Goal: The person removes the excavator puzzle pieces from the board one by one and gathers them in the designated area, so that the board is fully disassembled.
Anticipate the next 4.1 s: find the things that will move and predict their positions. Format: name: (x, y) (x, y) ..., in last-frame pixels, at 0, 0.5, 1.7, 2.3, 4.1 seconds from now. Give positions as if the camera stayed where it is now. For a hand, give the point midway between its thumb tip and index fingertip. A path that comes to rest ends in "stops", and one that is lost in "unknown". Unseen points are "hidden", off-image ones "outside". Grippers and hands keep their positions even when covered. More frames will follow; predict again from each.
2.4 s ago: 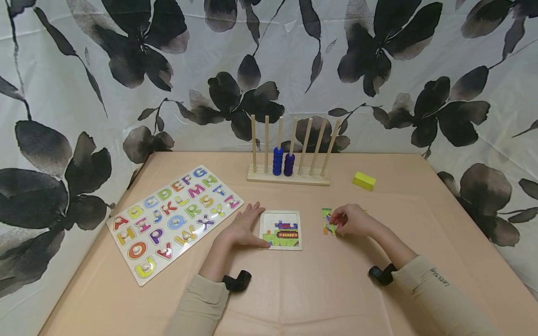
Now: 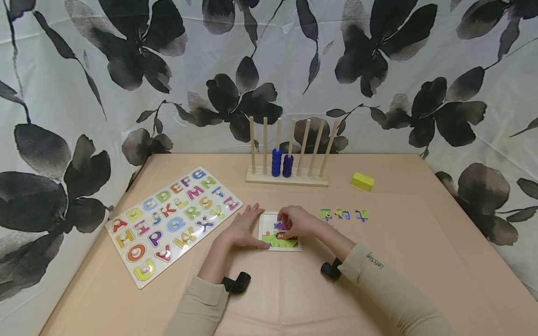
purple and red puzzle piece: (280, 228) (281, 227) (304, 223) (340, 223) hidden
right hand: (278, 231) (279, 231) (304, 225) (340, 226) (323, 225)

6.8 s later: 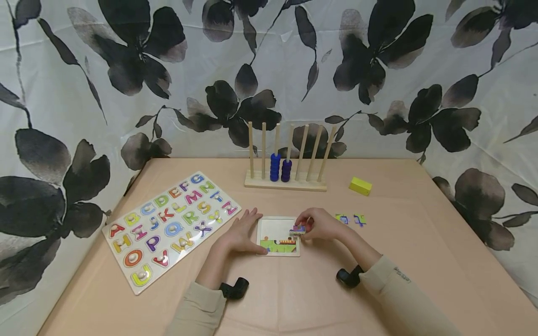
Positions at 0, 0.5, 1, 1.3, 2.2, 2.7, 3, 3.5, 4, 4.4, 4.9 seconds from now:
blue and red excavator puzzle piece: (298, 231) (318, 231) (342, 230) (356, 233) (362, 236) stops
right hand: (298, 235) (318, 234) (344, 234) (357, 235) (362, 239) (341, 234) (319, 236) (291, 239) (273, 244) (266, 247) (265, 247)

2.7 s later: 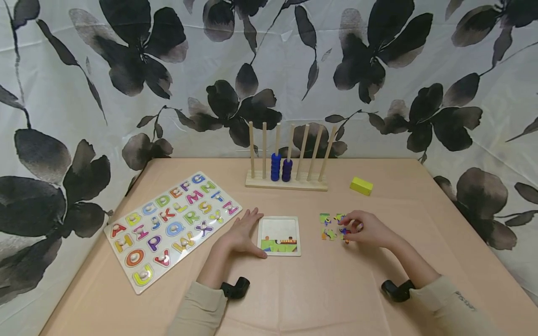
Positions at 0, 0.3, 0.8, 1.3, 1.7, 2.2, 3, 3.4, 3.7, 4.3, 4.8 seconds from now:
green puzzle piece with blue patch: (267, 245) (267, 245) (267, 245) (267, 245) (267, 245) (267, 245) (266, 245) (266, 245) (266, 245) (276, 243) (306, 243)
right hand: (342, 233) (320, 236) (291, 239) (273, 244) (267, 246) (266, 247) (265, 247) (265, 247) (264, 248) (276, 245) (305, 246)

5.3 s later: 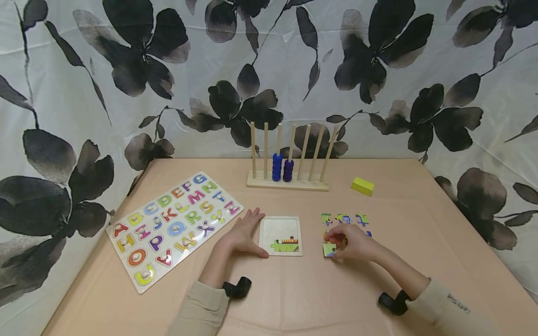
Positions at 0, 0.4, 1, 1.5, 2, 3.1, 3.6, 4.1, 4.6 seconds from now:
green puzzle piece with tabs: (280, 246) (280, 246) (280, 246) (280, 246) (280, 246) (279, 247) (279, 246) (279, 246) (292, 243)
right hand: (329, 252) (330, 257) (322, 253) (302, 249) (284, 246) (280, 249) (279, 248) (280, 248) (291, 245)

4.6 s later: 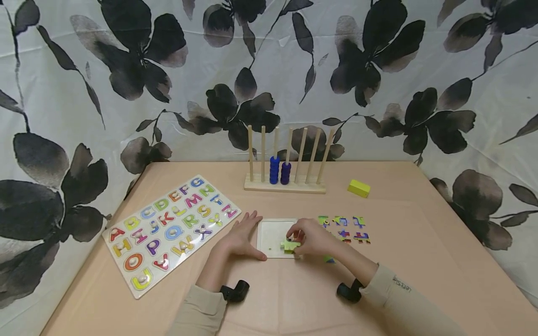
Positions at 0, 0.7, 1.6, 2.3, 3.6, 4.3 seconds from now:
green puzzle piece with tabs: (290, 245) (335, 246) (349, 255) hidden hidden hidden
right hand: (289, 248) (338, 247) (350, 258) (330, 250) (287, 247) (289, 249)

